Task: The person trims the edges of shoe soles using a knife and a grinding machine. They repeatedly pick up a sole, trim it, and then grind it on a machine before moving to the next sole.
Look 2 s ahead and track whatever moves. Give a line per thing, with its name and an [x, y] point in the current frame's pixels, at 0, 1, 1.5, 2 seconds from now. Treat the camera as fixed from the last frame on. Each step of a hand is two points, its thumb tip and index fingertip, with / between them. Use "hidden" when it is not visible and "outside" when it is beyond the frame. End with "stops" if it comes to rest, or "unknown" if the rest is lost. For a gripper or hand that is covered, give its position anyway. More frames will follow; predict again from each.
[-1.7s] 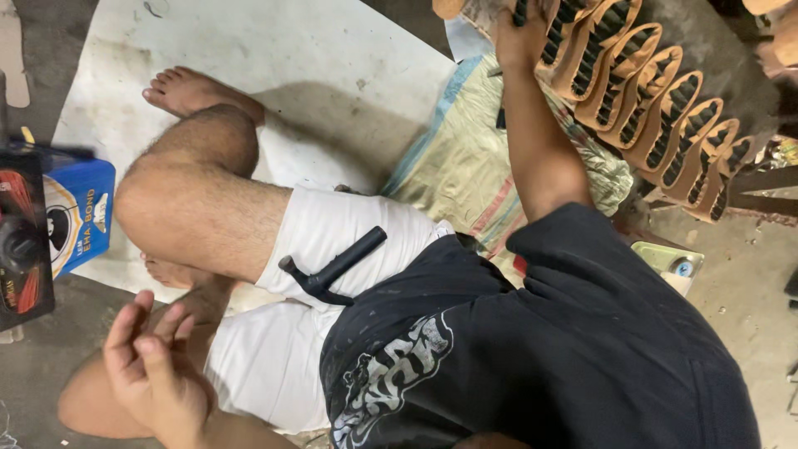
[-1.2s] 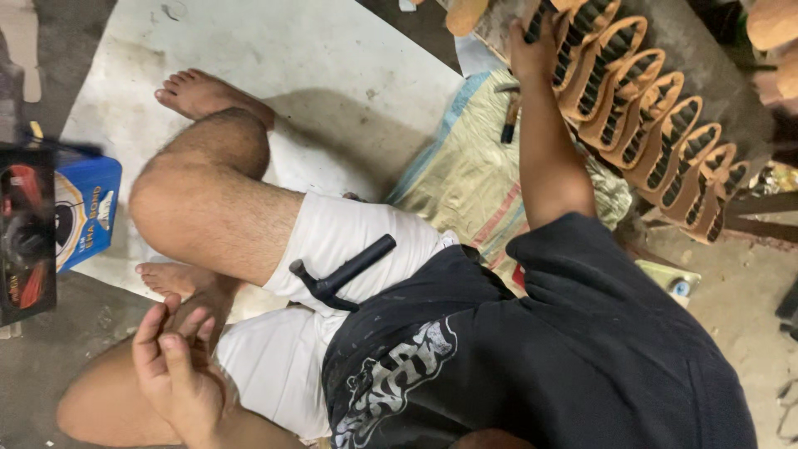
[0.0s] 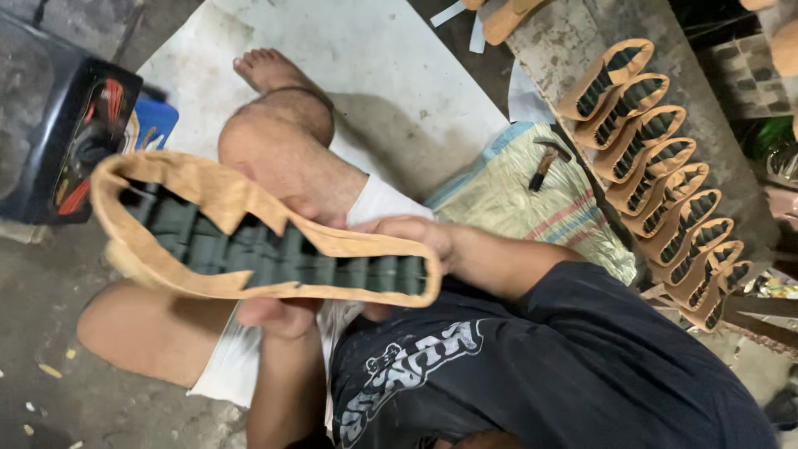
cork wedge sole: [262, 237] outside outside outside
yellow rubber outsole: [131, 266] [58, 207] outside [4, 256]
left hand: [248, 320]/[255, 192] [98, 227]/outside [50, 220]/outside outside
right hand: [371, 235]/[323, 248] outside unknown

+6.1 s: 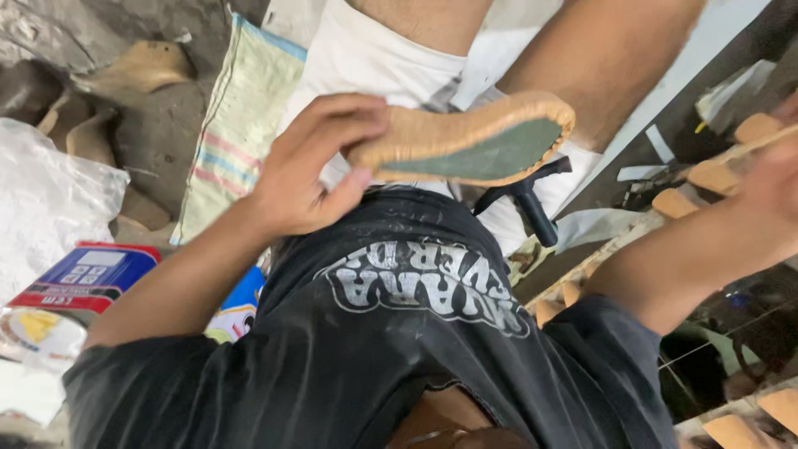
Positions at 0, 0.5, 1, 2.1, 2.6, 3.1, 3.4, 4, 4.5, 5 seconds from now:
cork wedge sole: [461, 141] [494, 37] [470, 17] [490, 4] [507, 4] [525, 23] [594, 39] [564, 134] [583, 123] [598, 103]
yellow rubber outsole: hidden [690, 139] [538, 101] [500, 65] [512, 73] [526, 80] [629, 105] [592, 169] [588, 177] [583, 166]
left hand: [368, 176]/[378, 124] outside outside outside [512, 26]/outside [522, 30]/outside [521, 79]/[481, 25] [543, 244]/[556, 109] [563, 230]/[571, 91] [568, 178]/[563, 72]

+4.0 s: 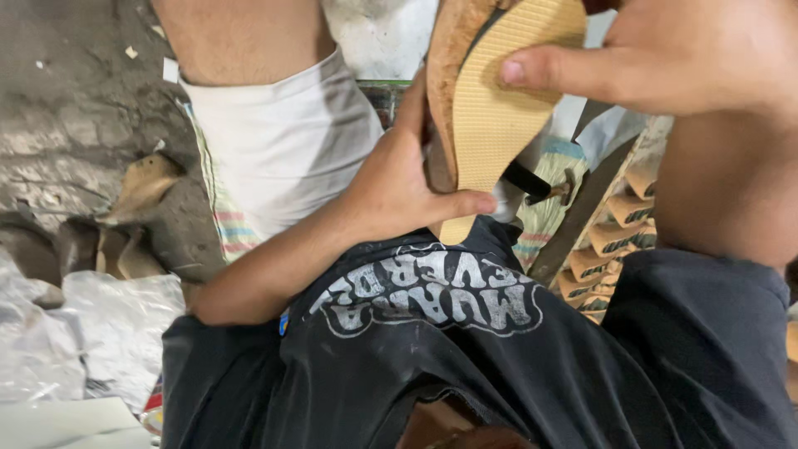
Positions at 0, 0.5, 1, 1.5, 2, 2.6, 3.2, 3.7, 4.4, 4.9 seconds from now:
cork wedge sole: [451, 87] [450, 75] [449, 49] [403, 49] [428, 167] [438, 180] [447, 167] [399, 125] [397, 114] [396, 107]
yellow rubber outsole: [499, 106] [485, 126] [472, 120] [412, 132] [437, 197] [469, 235] [443, 153] [422, 85] [411, 68] [405, 58]
black claw hammer: [526, 181] [526, 181] [526, 181] [526, 181] [526, 181] [526, 181] [526, 181] [526, 181] [520, 169] [499, 128]
left hand: [488, 206]/[432, 65] [495, 188]/[431, 42] [471, 135]/[410, 30] [390, 155]/[360, 66] [410, 214]/[397, 135] [446, 250]/[440, 195] [476, 221]/[452, 176] outside unknown
right hand: [513, 72]/[550, 51] [503, 91]/[522, 42] [479, 76]/[511, 16] [477, 153]/[492, 85] [484, 195]/[479, 137] [488, 233]/[481, 179] [498, 214]/[490, 155] [476, 154]/[479, 118] [480, 174]/[482, 160] [454, 130]/[459, 118]

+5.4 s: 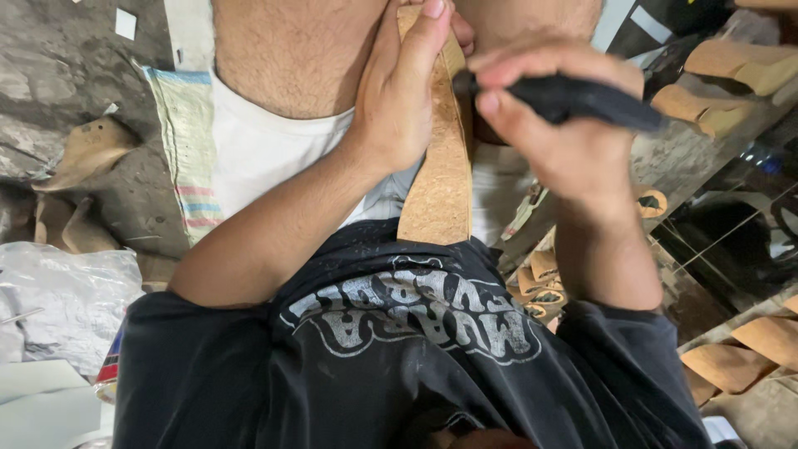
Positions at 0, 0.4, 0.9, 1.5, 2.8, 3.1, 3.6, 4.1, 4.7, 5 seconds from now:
cork wedge sole: [436, 150] [454, 153] [539, 260] [547, 161] [512, 161] [518, 169] [554, 242] [657, 272] [623, 185] [598, 177]
yellow rubber outsole: [461, 112] [476, 118] [570, 260] hidden [533, 167] [540, 186] [592, 255] [680, 293] [604, 195] [567, 147]
black claw hammer: [561, 97] [649, 182] hidden [758, 426] [681, 215] [697, 163] outside outside outside [795, 288]
left hand: [430, 7]/[450, 27] [499, 162]/[449, 41] [550, 281]/[606, 240] [555, 235]/[596, 254] [537, 86]/[509, 55] [544, 84]/[517, 69] [569, 277]/[574, 192] [615, 302]/[676, 254] [565, 250]/[593, 275] [534, 256]/[559, 273]
right hand: [484, 98]/[493, 80] [541, 125]/[545, 91] [607, 331]/[630, 310] [570, 314]/[587, 303] [540, 194]/[545, 185] [555, 129]/[561, 116] [611, 267]/[626, 249] [679, 342]/[698, 325] [608, 268]/[614, 255] [613, 216]/[618, 207]

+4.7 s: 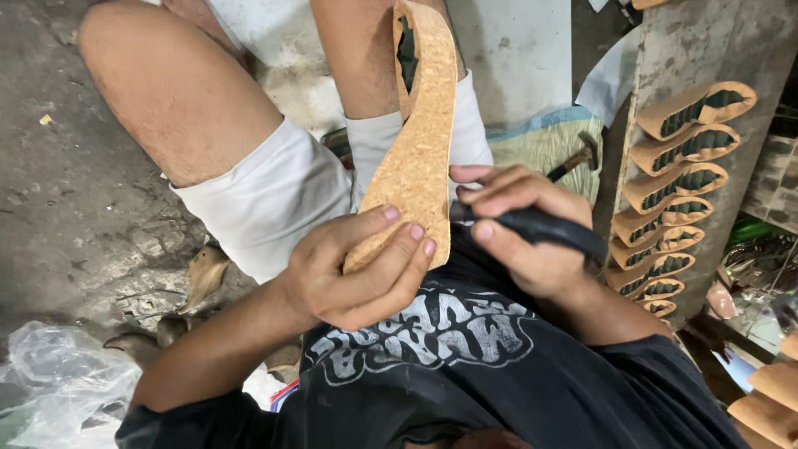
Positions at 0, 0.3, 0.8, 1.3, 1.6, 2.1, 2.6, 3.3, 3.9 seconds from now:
cork wedge sole: [414, 150] [411, 152] [252, 95] [266, 104] [206, 117] [321, 79] [328, 74] [321, 75] [253, 65]
yellow rubber outsole: [359, 172] [320, 147] [265, 113] [280, 129] [299, 116] [328, 95] [334, 94] [329, 96] [316, 75]
black claw hammer: [530, 226] [524, 185] [481, 95] [466, 118] [350, 82] [481, 88] [508, 76] [478, 142] [437, 206]
left hand: [403, 230]/[427, 244] [397, 245]/[413, 253] [186, 124]/[171, 114] [207, 118]/[201, 105] [233, 118]/[212, 94] [262, 85]/[234, 86] [256, 83]/[234, 84] [253, 78]/[232, 75] [150, 102]/[178, 87]
right hand: [478, 228]/[482, 213] [476, 175]/[480, 164] [404, 105]/[406, 90] [329, 137]/[319, 124] [279, 136]/[260, 120] [451, 88]/[439, 64] [492, 67]/[474, 59] [430, 144]/[427, 112] [438, 225]/[425, 170]

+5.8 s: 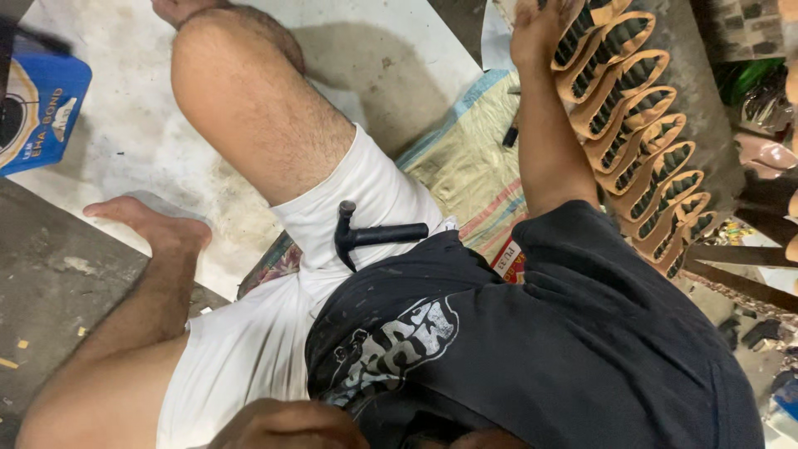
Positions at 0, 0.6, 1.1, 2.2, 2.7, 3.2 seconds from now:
cork wedge sole: hidden hidden [381, 68] hidden outside [160, 285]
left hand: outside/[326, 444] [287, 384]/[269, 376] [275, 279]/[199, 200] outside outside outside

